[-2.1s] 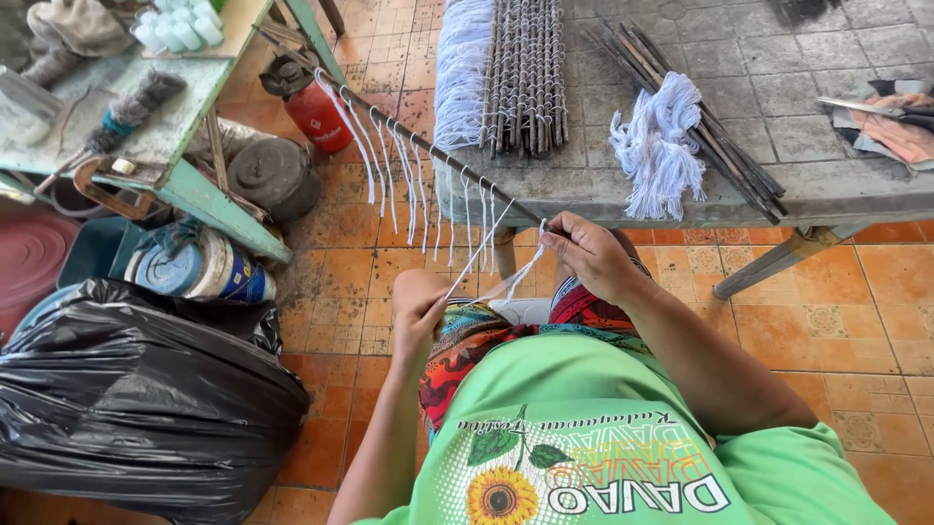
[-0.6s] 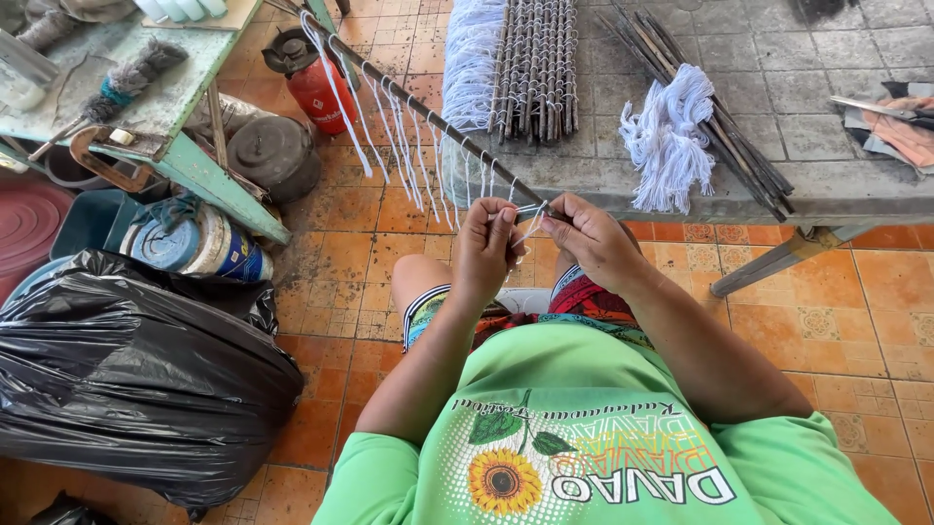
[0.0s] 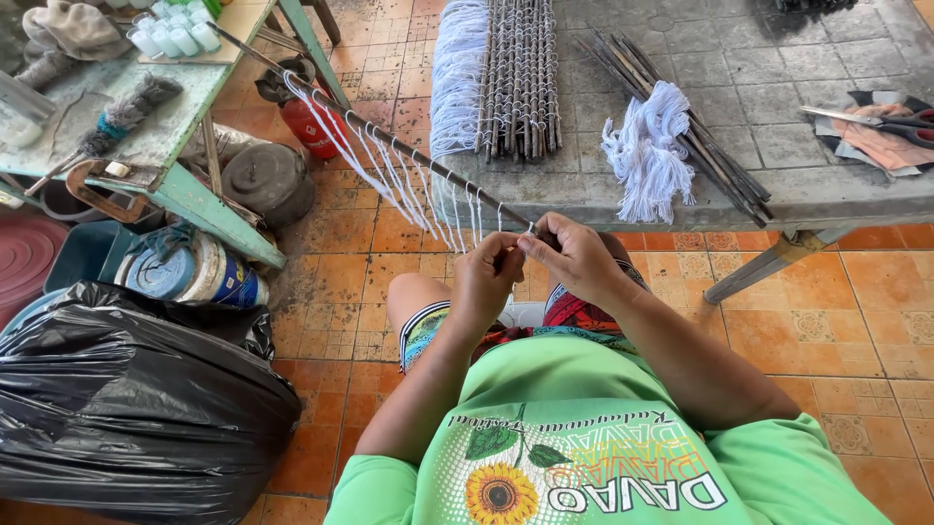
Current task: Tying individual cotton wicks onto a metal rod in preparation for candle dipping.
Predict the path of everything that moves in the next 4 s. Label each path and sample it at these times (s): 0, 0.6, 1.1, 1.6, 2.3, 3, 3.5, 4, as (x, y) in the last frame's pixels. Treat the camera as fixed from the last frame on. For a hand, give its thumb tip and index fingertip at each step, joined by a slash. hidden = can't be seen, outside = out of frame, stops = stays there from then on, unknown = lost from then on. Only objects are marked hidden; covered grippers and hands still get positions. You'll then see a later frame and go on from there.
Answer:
metal rod with white cotton wicks: (391, 141) (395, 152) (384, 143) (376, 155) (358, 162) (404, 131) (424, 165) (434, 164)
left hand: (520, 251)/(526, 244) (517, 250)/(518, 244) (492, 238)/(495, 233) (504, 246)/(503, 241) (501, 247)/(500, 241) (505, 306)/(506, 305) (539, 230)/(572, 194) (504, 221)/(519, 175)
right hand: (525, 237)/(537, 249) (528, 231)/(533, 253) (532, 238)/(534, 253) (537, 227)/(537, 253) (537, 225)/(533, 250) (614, 171)/(602, 200) (591, 194)/(576, 219) (591, 194)/(576, 216)

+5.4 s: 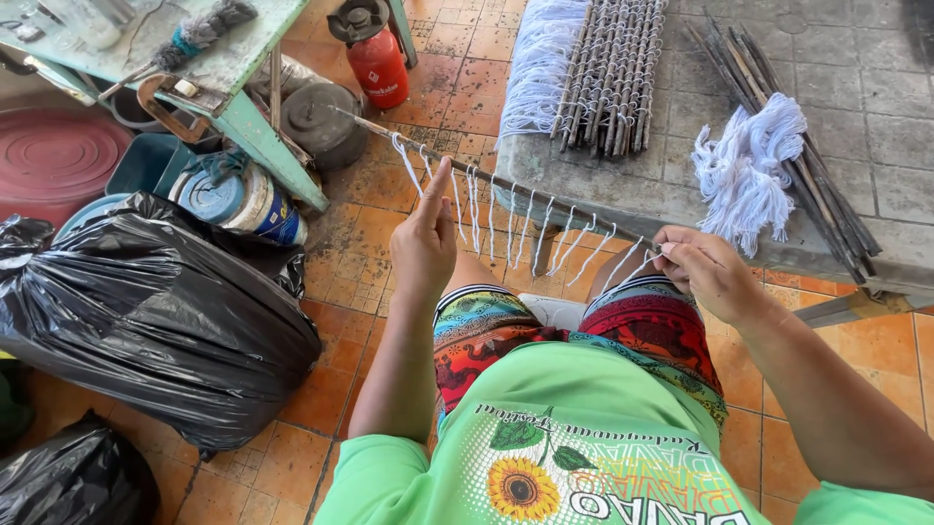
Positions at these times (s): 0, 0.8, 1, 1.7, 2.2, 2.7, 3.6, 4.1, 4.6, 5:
metal rod with white cotton wicks: (504, 184) (504, 179) (512, 182) (515, 189) (518, 196) (524, 180) (488, 133) (486, 59) outside (681, 23)
left hand: (440, 206)/(442, 166) (463, 212)/(461, 174) (400, 190)/(393, 151) (390, 191)/(386, 152) (403, 193)/(406, 155) (439, 218)/(444, 189) (537, 209)/(527, 200) (492, 122)/(487, 118) (614, 31)/(609, 28) (668, 72)/(659, 73)
right hand: (669, 248)/(651, 261) (678, 249)/(666, 259) (683, 254)/(674, 267) (691, 257)/(676, 269) (687, 259)/(676, 274) (702, 255)/(695, 277) (556, 237)/(542, 246) (571, 264)/(560, 274) (564, 256)/(567, 268) (564, 257)/(564, 268)

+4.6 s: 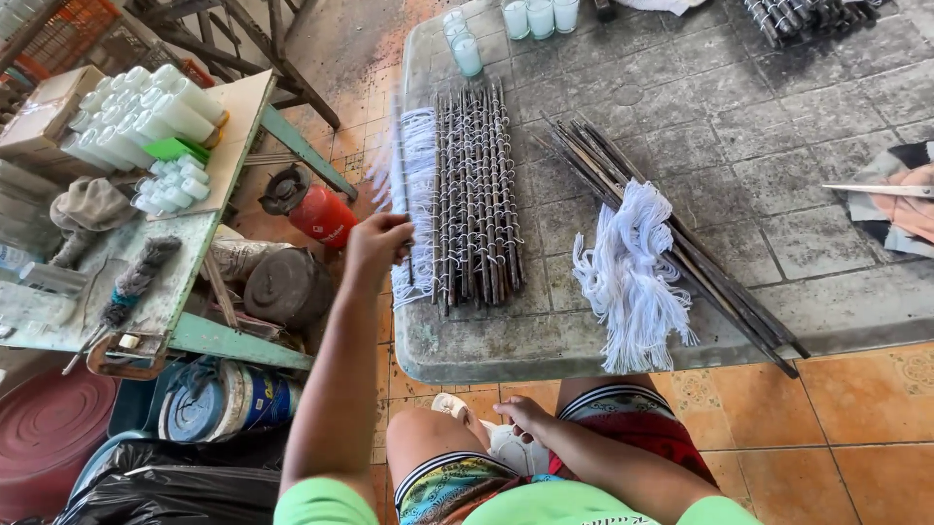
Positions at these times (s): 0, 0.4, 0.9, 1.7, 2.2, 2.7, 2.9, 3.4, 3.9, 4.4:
metal rod with white cotton wicks: (398, 182) (483, 183) (511, 177) hidden hidden hidden hidden hidden hidden hidden
metal rod with white cotton wicks: hidden hidden hidden hidden hidden hidden (663, 195) (679, 184) (669, 139) outside
left hand: (413, 227)/(411, 221) (491, 230)/(488, 229) (516, 234)/(501, 237) (532, 349)/(537, 355) (528, 354)/(533, 355) (527, 355)/(532, 354) (526, 355)/(531, 353) (525, 358)/(530, 356) (523, 362)/(529, 359) outside
right hand: (496, 404)/(504, 415) (496, 405)/(502, 415) (498, 406)/(502, 416) (682, 273)/(719, 236) (696, 271)/(714, 243) (700, 244)/(711, 233) (702, 235)/(709, 230) (718, 225)/(726, 221) (735, 221)/(734, 204) outside/(464, 511)

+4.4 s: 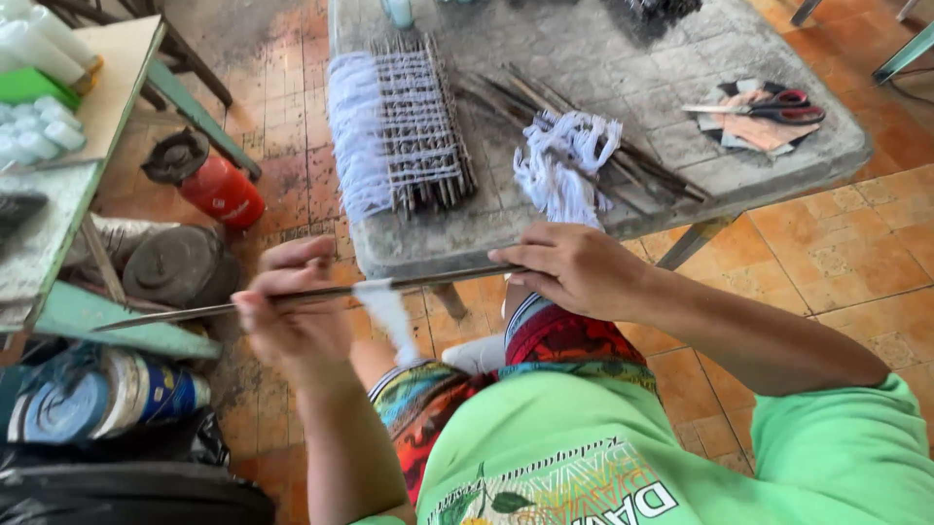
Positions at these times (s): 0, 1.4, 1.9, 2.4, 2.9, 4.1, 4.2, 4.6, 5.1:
metal rod with white cotton wicks: (343, 292) (370, 304) (360, 202) (361, 199) (372, 203) (330, 284) (311, 296) (301, 307) (308, 260)
left hand: (239, 300)/(305, 276) (503, 318)/(509, 344) (487, 310)/(486, 303) (482, 311)/(480, 306) (477, 313)/(477, 308) (322, 309)/(317, 300) (300, 313)/(295, 315) (128, 329)/(138, 334) (295, 360)/(298, 355)
right hand: (508, 274)/(498, 257) (491, 296)/(479, 289) (493, 291)/(493, 290) (488, 295)/(488, 293) (488, 294)/(490, 295) (472, 317)/(476, 316) (466, 325)/(471, 325) (460, 331)/(465, 330) (459, 313)/(461, 308)

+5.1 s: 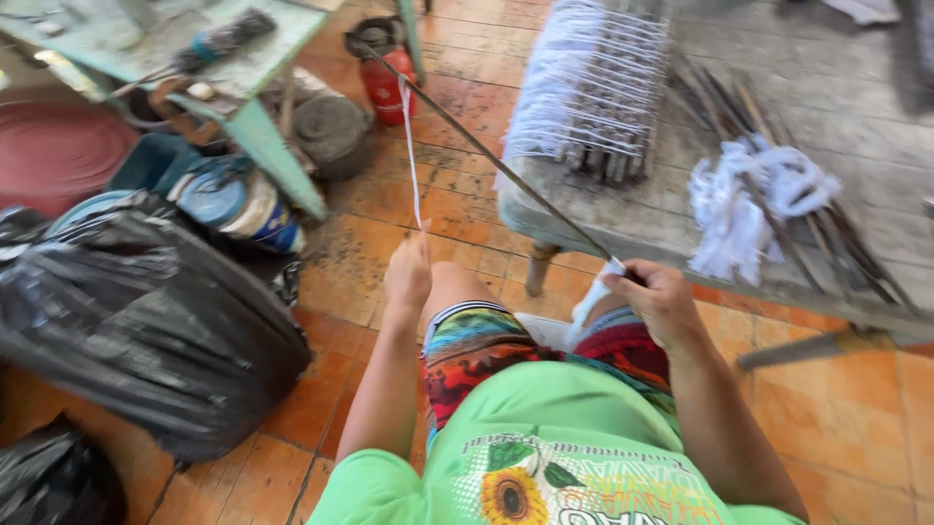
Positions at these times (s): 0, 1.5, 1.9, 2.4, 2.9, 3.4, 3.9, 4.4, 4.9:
metal rod with white cotton wicks: (496, 160) (495, 170) (509, 165) (490, 140) (481, 166) (489, 185) (512, 139) (529, 126) (486, 158)
left hand: (425, 244)/(426, 242) (390, 120)/(400, 123) (424, 207)/(421, 191) (588, 277)/(588, 256) (528, 212)/(535, 222) (405, 143)/(410, 152) (520, 277)/(522, 275) (599, 266)/(595, 262) (520, 202)/(528, 206)
right hand: (602, 274)/(604, 272) (605, 282)/(604, 283) (612, 276)/(611, 280) (596, 259)/(597, 259) (595, 275)/(596, 277) (594, 282)/(595, 287) (617, 255)/(613, 262) (614, 250)/(613, 255) (599, 269)/(601, 274)

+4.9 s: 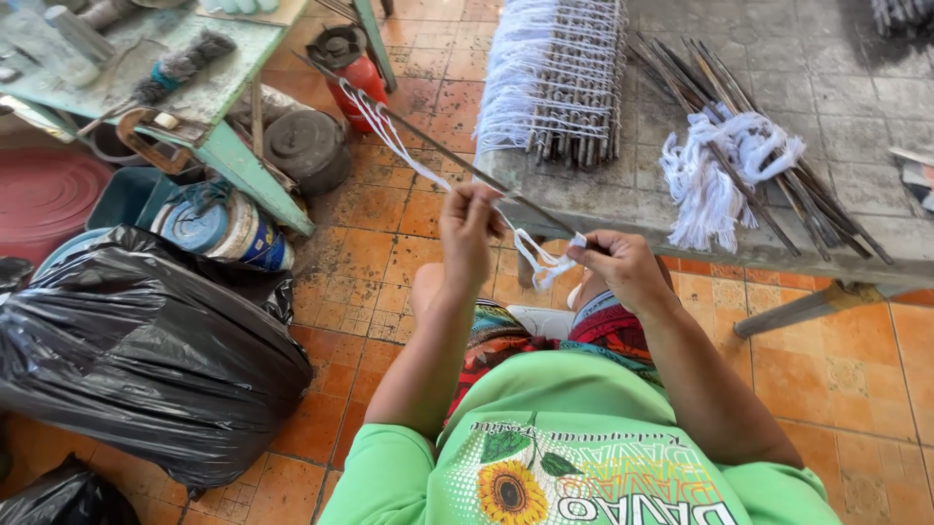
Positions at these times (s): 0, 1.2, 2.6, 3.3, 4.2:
metal rod with white cotton wicks: (445, 152) (462, 134) (465, 152) (452, 142) (456, 173)
left hand: (485, 192)/(493, 195) (516, 256)/(515, 251) (426, 213)/(432, 203) (563, 252)/(563, 241) (441, 213)/(453, 210)

